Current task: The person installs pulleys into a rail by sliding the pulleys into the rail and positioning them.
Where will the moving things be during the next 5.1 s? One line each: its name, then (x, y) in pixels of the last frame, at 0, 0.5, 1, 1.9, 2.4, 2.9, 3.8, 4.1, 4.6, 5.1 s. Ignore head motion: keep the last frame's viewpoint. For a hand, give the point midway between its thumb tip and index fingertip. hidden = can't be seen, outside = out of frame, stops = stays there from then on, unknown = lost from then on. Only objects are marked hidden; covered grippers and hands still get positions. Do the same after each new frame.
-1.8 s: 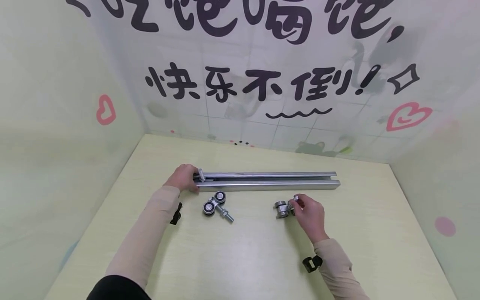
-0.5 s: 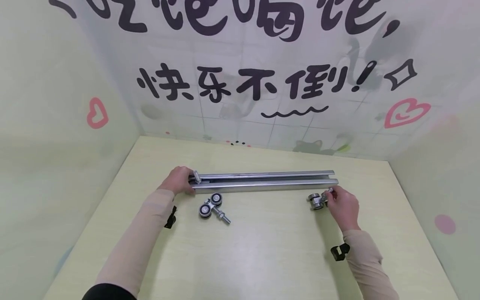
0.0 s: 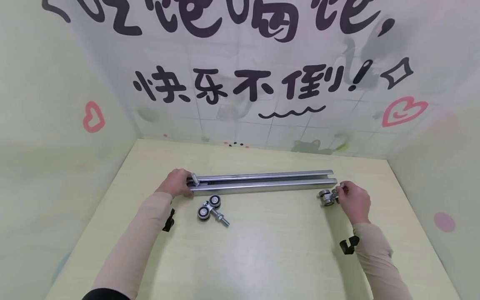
metal roller pulley with bolt: (329, 197) (341, 194) (348, 189) (341, 180) (341, 178) stops
right hand: (332, 186) (345, 183) (352, 178) (347, 169) (343, 166) (341, 165) (336, 168) stops

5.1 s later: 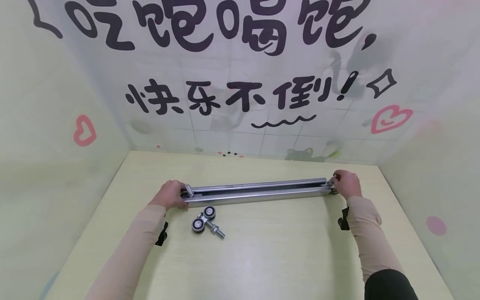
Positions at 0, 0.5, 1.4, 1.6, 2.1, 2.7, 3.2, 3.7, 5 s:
metal roller pulley with bolt: (331, 184) (329, 184) (321, 184) (320, 184) (320, 185) (321, 184) (321, 183) (320, 184) (302, 184)
right hand: (327, 178) (325, 177) (317, 178) (317, 178) (316, 179) (316, 179) (316, 178) (315, 177) (298, 180)

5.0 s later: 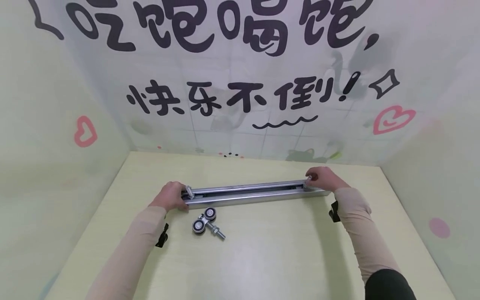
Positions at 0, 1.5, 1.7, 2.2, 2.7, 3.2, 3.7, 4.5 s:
metal roller pulley with bolt: (304, 185) (305, 185) (305, 185) (305, 185) (310, 184) (308, 186) (307, 185) (287, 185)
left hand: (182, 201) (198, 171) (231, 164) (296, 175) (306, 180) (306, 180) (305, 179) (283, 182)
right hand: (300, 181) (302, 188) stops

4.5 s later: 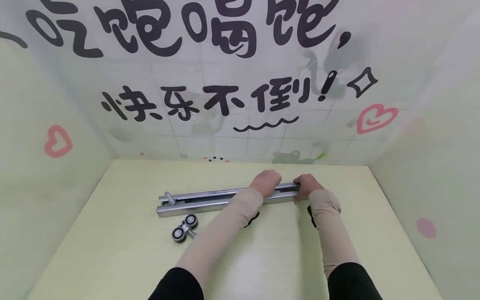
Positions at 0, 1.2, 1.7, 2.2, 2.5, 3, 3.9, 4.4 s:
metal roller pulley with bolt: (271, 188) (247, 192) stops
left hand: (266, 185) (240, 189) (241, 187) (198, 179) (160, 191) (161, 206) stops
right hand: (288, 193) (287, 192) (287, 192) (287, 192) (288, 192) (287, 192) (284, 186) (236, 188)

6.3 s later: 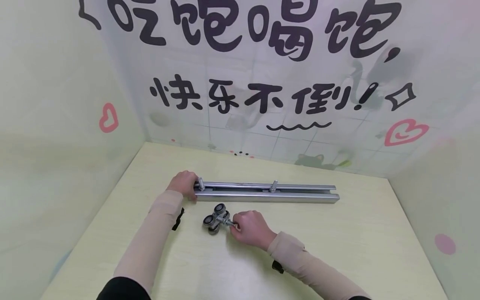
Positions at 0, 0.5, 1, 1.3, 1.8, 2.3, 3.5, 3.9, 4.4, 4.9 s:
metal roller pulley with bolt: (219, 219) (224, 231) (223, 231) (224, 230) (226, 231) (232, 230) (238, 231) (257, 225) (280, 221) (304, 218)
right hand: (227, 226) (223, 220) (221, 220) (220, 220) (224, 222) (229, 223) (236, 224) (255, 218) (280, 213) (306, 209)

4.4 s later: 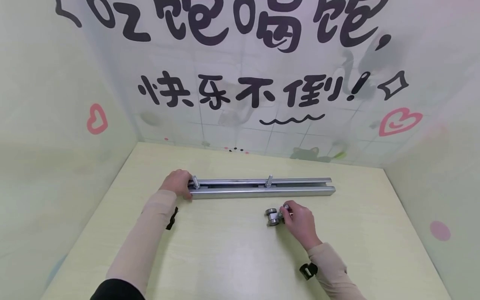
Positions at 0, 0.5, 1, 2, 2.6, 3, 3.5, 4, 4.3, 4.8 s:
metal roller pulley with bolt: (276, 216) (300, 211) (315, 208) (336, 203) (342, 199) (343, 196) (342, 191) (340, 185) stops
right hand: (275, 208) (302, 202) (317, 198) (340, 194) (346, 189) (346, 186) (346, 180) (343, 175) (340, 175) (338, 176)

